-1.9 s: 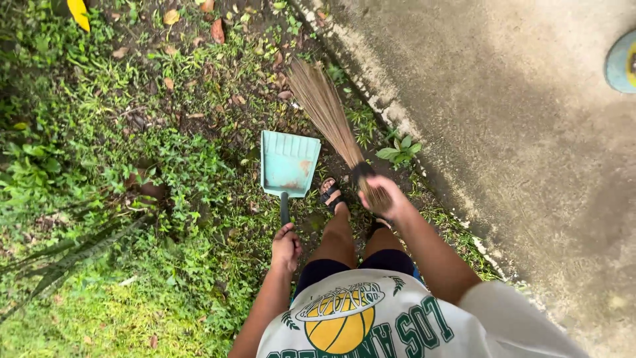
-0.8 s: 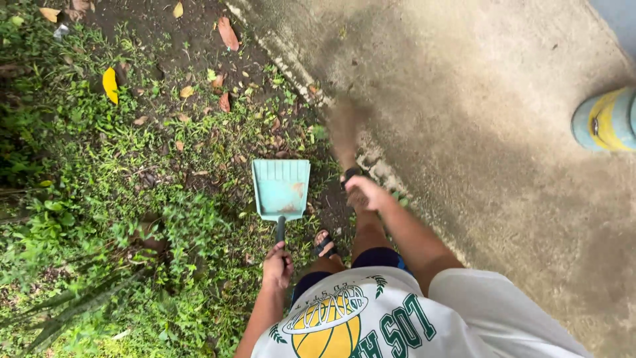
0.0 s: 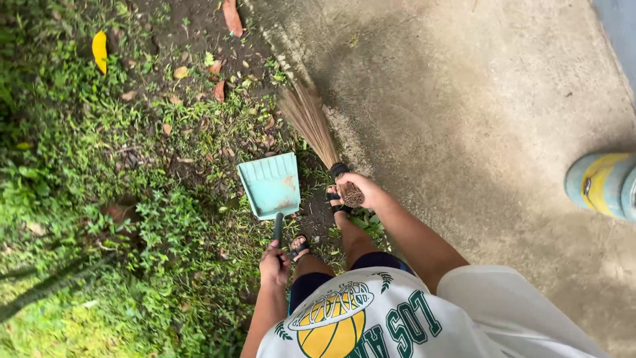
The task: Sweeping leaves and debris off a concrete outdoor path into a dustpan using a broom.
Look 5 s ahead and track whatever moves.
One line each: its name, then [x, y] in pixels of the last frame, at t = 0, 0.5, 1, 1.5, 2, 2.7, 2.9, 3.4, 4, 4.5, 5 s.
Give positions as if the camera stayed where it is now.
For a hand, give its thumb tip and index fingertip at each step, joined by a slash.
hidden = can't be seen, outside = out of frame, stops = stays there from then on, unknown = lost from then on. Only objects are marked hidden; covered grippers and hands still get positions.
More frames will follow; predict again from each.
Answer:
stick broom: [320, 141] [309, 148] [260, 312] [238, 258] [259, 257] [274, 240] [260, 211] [277, 213] [240, 347] [216, 334] [186, 348]
teal dustpan with dark handle: [271, 188] [263, 215] [282, 265] [289, 302] [289, 310] [288, 304] [282, 296] [281, 291] [275, 300] [263, 331] [242, 337]
left hand: [279, 248]/[276, 240] [282, 271]/[280, 264] [319, 329]/[315, 318] [329, 352]/[325, 341] [326, 347]/[322, 337] [321, 344]/[319, 337] [322, 341]/[317, 332] [319, 335]/[315, 326] [324, 345]/[319, 337] outside/[310, 351] [299, 355]/[295, 346]
right hand: [341, 180]/[337, 181] [328, 181]/[330, 183] [293, 304]/[296, 308] [265, 262]/[268, 264] [287, 255]/[291, 258] [302, 246]/[304, 246] [295, 243]/[296, 241] [304, 224]/[307, 222] [268, 335]/[273, 338] [254, 350]/[258, 348] outside

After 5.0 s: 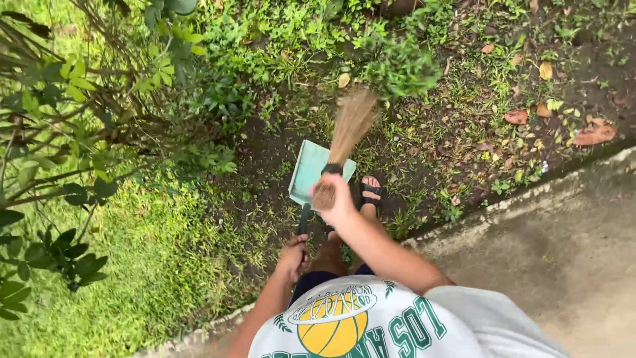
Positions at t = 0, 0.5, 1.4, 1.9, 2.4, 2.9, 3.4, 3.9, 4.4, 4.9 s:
stick broom: [344, 142] [318, 105] [295, 141] [299, 164] [276, 175] [350, 158] [367, 159] [377, 166] [368, 163] [385, 172]
teal dustpan with dark handle: [314, 176] [324, 180] [333, 167] [333, 178] [319, 190] [308, 201] [318, 202] [324, 207] [331, 208] [355, 201]
left hand: [306, 248]/[308, 237] [322, 243]/[322, 234] [322, 235]/[326, 235] [318, 244]/[321, 238] [304, 253]/[307, 249] [290, 265]/[292, 254] [291, 259]/[295, 250] [289, 260]/[293, 251] [296, 257]/[301, 250] [331, 252]/[333, 244]
right hand: [328, 178]/[324, 181] [336, 133]/[331, 138] [311, 183]/[308, 188] [313, 200]/[310, 205] [286, 217]/[286, 222] [344, 194]/[336, 197] [367, 188]/[359, 191] [376, 197]/[368, 201] [374, 195]/[367, 196] [395, 208]/[384, 209]

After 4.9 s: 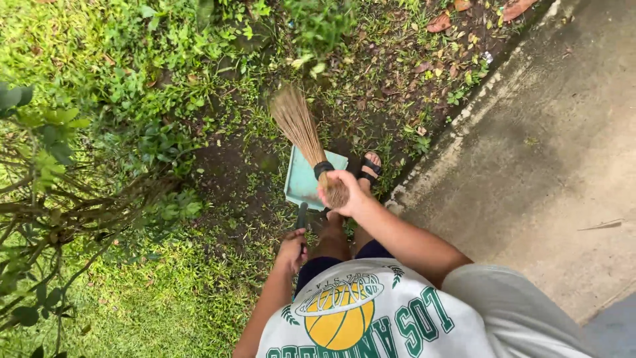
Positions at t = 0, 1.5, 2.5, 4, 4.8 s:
stick broom: [308, 143] [429, 88] [371, 133] [469, 104] [530, 189]
teal dustpan with dark handle: [306, 181] [332, 169] [343, 165] [375, 127] [468, 56]
left hand: [305, 239]/[306, 229] [332, 227]/[329, 218] [341, 222]/[338, 215] [359, 191]/[358, 184] [400, 72]/[404, 71]
right hand: [334, 172]/[325, 178] [415, 134]/[412, 136] [397, 161]/[392, 166] [472, 136]/[465, 142] [487, 188]/[484, 188]

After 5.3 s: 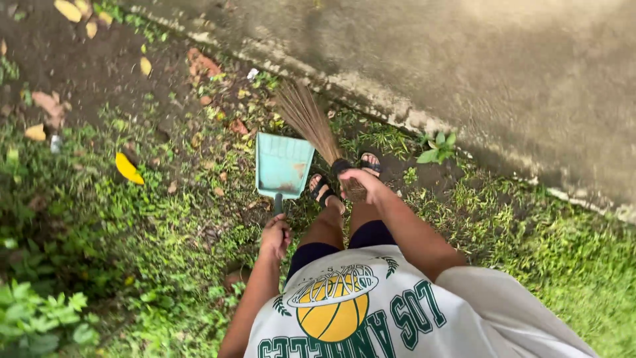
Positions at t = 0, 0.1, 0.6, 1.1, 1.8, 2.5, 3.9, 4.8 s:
stick broom: [320, 136] [330, 131] [407, 106] outside outside outside outside outside
teal dustpan with dark handle: [283, 167] [285, 167] [299, 125] [354, 41] outside outside outside outside
left hand: [284, 223]/[283, 215] [284, 221]/[284, 213] [287, 193]/[287, 184] [332, 100]/[334, 104] outside outside outside outside
right hand: [342, 176]/[341, 182] [358, 174]/[354, 175] [388, 136]/[386, 137] [500, 35]/[488, 44] outside outside outside outside

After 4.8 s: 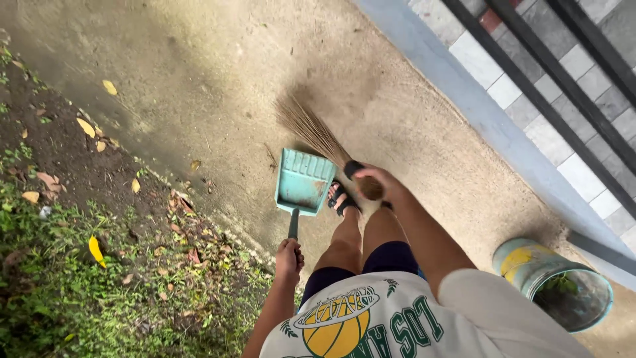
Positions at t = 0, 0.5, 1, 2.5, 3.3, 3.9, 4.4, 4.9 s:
stick broom: [326, 145] [338, 89] [346, 28] outside outside outside outside outside
teal dustpan with dark handle: [303, 184] [284, 144] [267, 101] [169, 8] outside outside outside outside
small yellow leaf: outside outside outside outside outside [170, 78] stops
bright yellow leaf: hidden hidden hidden hidden outside outside outside [74, 83]
left hand: [296, 244]/[295, 245] [288, 211]/[287, 212] [284, 162]/[283, 163] [180, 77]/[179, 76] [143, 52]/[143, 53] outside outside outside
right hand: [359, 174]/[351, 169] [341, 122]/[339, 123] [352, 70]/[351, 64] outside outside outside outside outside

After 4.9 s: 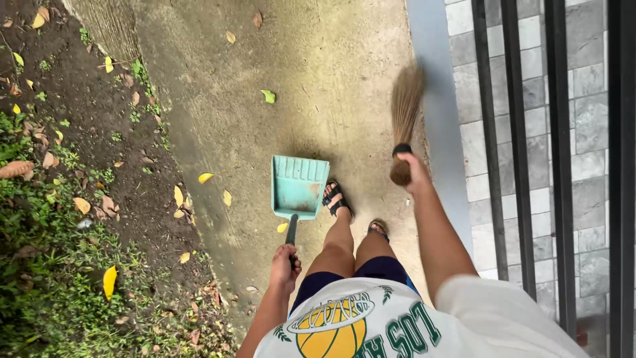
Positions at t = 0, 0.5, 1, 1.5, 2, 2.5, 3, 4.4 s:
stick broom: [403, 124] [344, 113] [335, 44] outside outside [282, 149] [344, 223] [331, 262]
teal dustpan with dark handle: [298, 189] [297, 151] [300, 81] [298, 26] [282, 81] [307, 173] [331, 185] [318, 218]
left hand: [292, 247]/[292, 248] [286, 213]/[285, 212] [293, 147]/[292, 146] [300, 101]/[298, 101] [314, 149]/[311, 147] [374, 210]/[370, 203] [409, 203]/[409, 200] [380, 215]/[380, 213]
right hand: [399, 153]/[397, 150] [378, 142]/[371, 140] [364, 65]/[360, 68] outside [324, 26]/[320, 23] [331, 162]/[330, 137] [354, 208]/[362, 206] [344, 237]/[347, 236]

